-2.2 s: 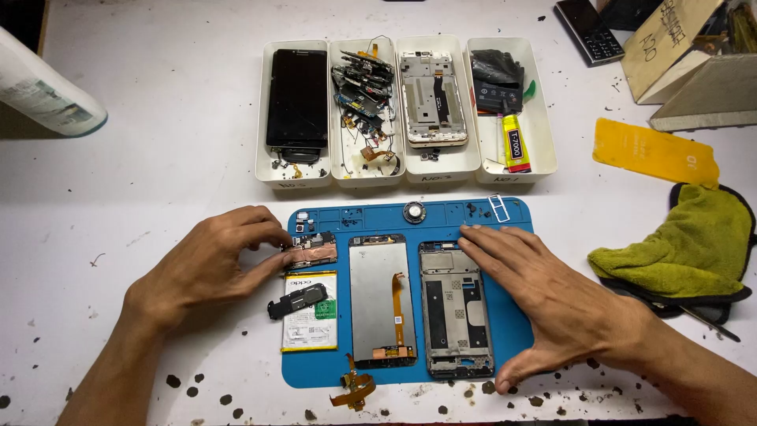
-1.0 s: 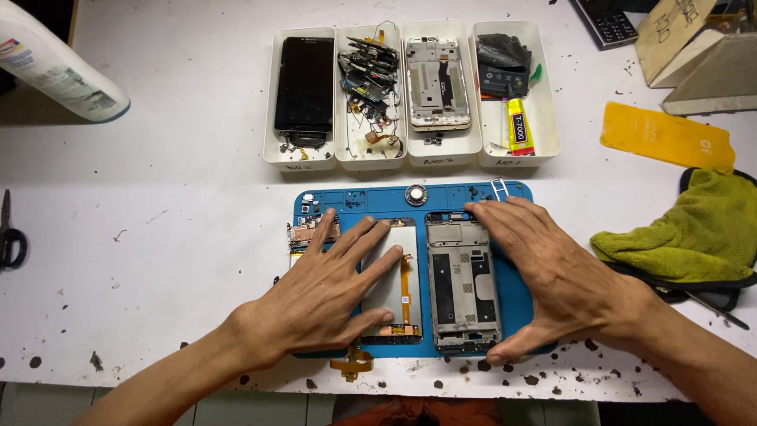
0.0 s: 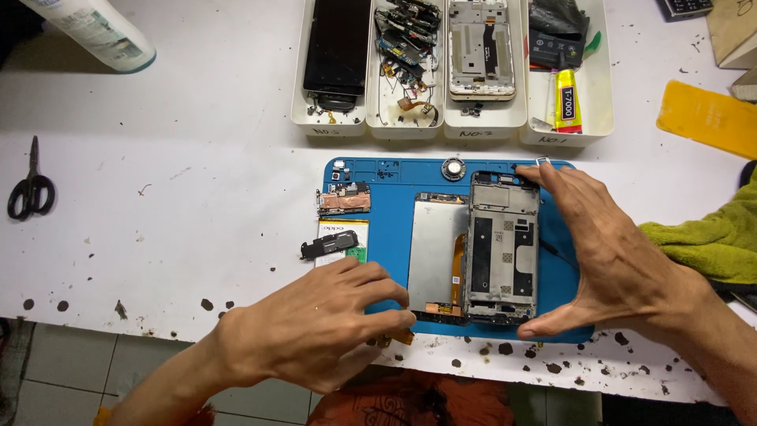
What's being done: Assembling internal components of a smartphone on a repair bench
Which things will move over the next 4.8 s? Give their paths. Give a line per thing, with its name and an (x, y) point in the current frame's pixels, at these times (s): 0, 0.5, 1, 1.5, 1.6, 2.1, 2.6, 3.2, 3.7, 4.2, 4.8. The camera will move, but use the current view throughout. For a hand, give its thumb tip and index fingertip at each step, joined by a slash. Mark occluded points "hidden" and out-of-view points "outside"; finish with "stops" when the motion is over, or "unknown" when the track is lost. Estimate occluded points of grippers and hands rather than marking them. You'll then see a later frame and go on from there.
gray metal phone midframe: (503, 248) (503, 246) (503, 246) (507, 298) (501, 329) (475, 339) (469, 334) (476, 315) (544, 227) (539, 227) (524, 237)
silver-backed phone display panel: (438, 258) (438, 258) (438, 258) (438, 258) (438, 258) (438, 258) (438, 258) (438, 258) (438, 258) (456, 262) (436, 263)
orange flex cable with small board: (397, 335) (399, 338) (390, 325) (399, 334) (407, 334) (407, 338) (383, 342) (359, 311) (364, 297) stops
left hand: (383, 349)/(407, 330) (383, 342)/(405, 322) (367, 316)/(402, 312) (378, 324)/(403, 320) (385, 322)/(409, 318) (383, 325)/(411, 322) (362, 330)/(397, 326) (358, 298)/(389, 288) (401, 323)/(423, 243) (423, 325)/(443, 229) (418, 213)/(401, 213)
right hand: (523, 338)/(548, 166) (519, 333)/(549, 164) (519, 332)/(554, 161) (553, 391)/(544, 191) (562, 420)/(529, 218) (527, 423)/(490, 250) (517, 417)/(486, 247) (513, 407)/(482, 224) (547, 329)/(653, 147) (537, 316)/(632, 144) (532, 328)/(609, 150)

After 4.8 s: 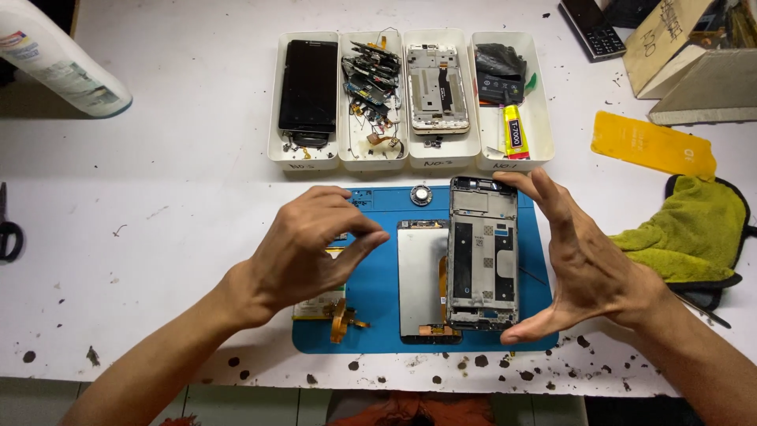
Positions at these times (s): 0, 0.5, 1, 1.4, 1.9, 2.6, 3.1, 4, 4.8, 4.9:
gray metal phone midframe: (483, 254) (452, 266) (450, 267) (454, 264) (453, 265) (436, 277) (431, 279) (344, 168) (373, 194) (375, 197)
left hand: (388, 238)/(373, 239) (393, 239)/(385, 187) (392, 302)/(385, 182) (373, 224)/(366, 176) (373, 245)/(337, 143) (417, 361)/(435, 233) (412, 359)/(424, 217) (343, 257)/(290, 116) (367, 281)/(334, 142) (369, 284)/(340, 145)
right hand: (500, 339)/(540, 176) (476, 347)/(491, 185) (471, 350)/(496, 191) (475, 347)/(500, 188) (477, 350)/(496, 190) (459, 360)/(470, 207) (454, 360)/(469, 202) (468, 246)/(466, 218) (447, 271)/(442, 252) (447, 270)/(442, 252)

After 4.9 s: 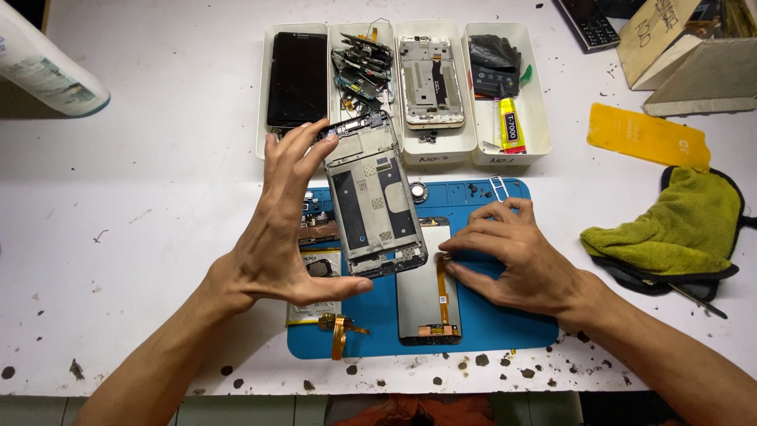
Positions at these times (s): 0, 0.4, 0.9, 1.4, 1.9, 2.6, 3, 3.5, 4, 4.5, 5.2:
gray metal phone midframe: (373, 195) (387, 214) (414, 258) (423, 269) (422, 274) (423, 275) (421, 279) (420, 279) (421, 279) (422, 275) (423, 271)
left hand: (367, 286)/(334, 141) (377, 299)/(358, 161) (394, 339)/(403, 201) (399, 348)/(415, 214) (395, 351)/(432, 250) (394, 353)/(430, 249) (393, 354)/(431, 251) (394, 354)/(429, 252) (395, 353)/(431, 252) (400, 352)/(429, 249) (403, 350)/(426, 244)
right hand: (447, 269)/(441, 251) (447, 265)/(443, 253) (452, 262)/(442, 247) (453, 264)/(480, 237) (456, 262)/(479, 241) (456, 266)/(472, 234) (456, 262)/(471, 232) (456, 266)/(464, 231) (456, 267)/(460, 186) (460, 265)/(469, 185) (455, 260)/(449, 238)

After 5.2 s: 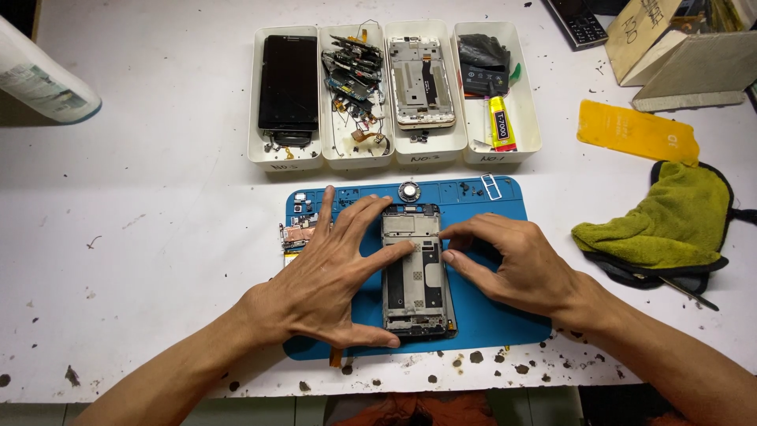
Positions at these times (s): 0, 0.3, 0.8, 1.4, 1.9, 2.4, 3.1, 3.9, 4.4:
gray metal phone midframe: (414, 270) (415, 268) (418, 269) (415, 268) (414, 269) (415, 270) (417, 265) (402, 239) (413, 269)
left hand: (396, 348)/(417, 243) (400, 346)/(417, 242) (403, 346)/(417, 244) (402, 345)/(414, 241) (402, 347)/(412, 241) (403, 345)/(412, 241) (408, 342)/(412, 238) (387, 326)/(389, 204) (391, 354)/(408, 237)
right hand: (446, 258)/(440, 236) (450, 253)/(445, 223) (450, 254)/(447, 212) (446, 253)/(439, 233) (446, 251)/(435, 229) (451, 249)/(441, 225) (457, 244)/(445, 203) (441, 260)/(435, 234) (440, 262)/(430, 255)

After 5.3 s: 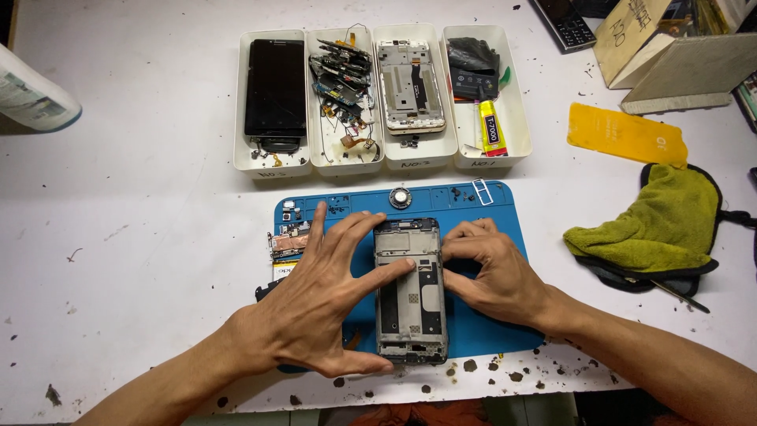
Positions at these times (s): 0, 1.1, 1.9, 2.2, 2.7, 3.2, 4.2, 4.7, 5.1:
right hand: (429, 275)/(429, 272) (436, 277)/(437, 272) (437, 276)/(437, 270) (439, 275)/(438, 271) (438, 275)/(435, 271) (438, 276)/(428, 269) (431, 283)/(425, 263) (432, 265)/(440, 259) (429, 262)/(437, 252)

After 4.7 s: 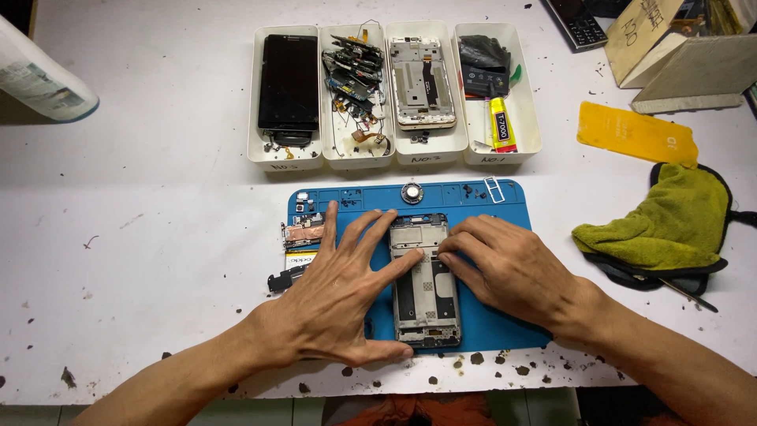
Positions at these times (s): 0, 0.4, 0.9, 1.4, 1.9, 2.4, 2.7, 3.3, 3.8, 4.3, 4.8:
left hand: (410, 357)/(423, 251) (410, 356)/(423, 252) (416, 356)/(421, 249) (412, 353)/(428, 250) (394, 356)/(410, 255) (405, 349)/(409, 258) (407, 349)/(409, 256) (409, 346)/(409, 254) (402, 301)/(400, 259) (401, 270)/(395, 253) (397, 264)/(401, 226)
right hand: (441, 257)/(449, 251) (439, 254)/(446, 245) (446, 255)/(445, 243) (444, 265)/(442, 244) (445, 277)/(436, 252) (445, 263)/(436, 208) (446, 262)/(434, 208) (445, 259)/(430, 208) (441, 274)/(434, 243) (440, 269)/(437, 249) (437, 280)/(435, 245)

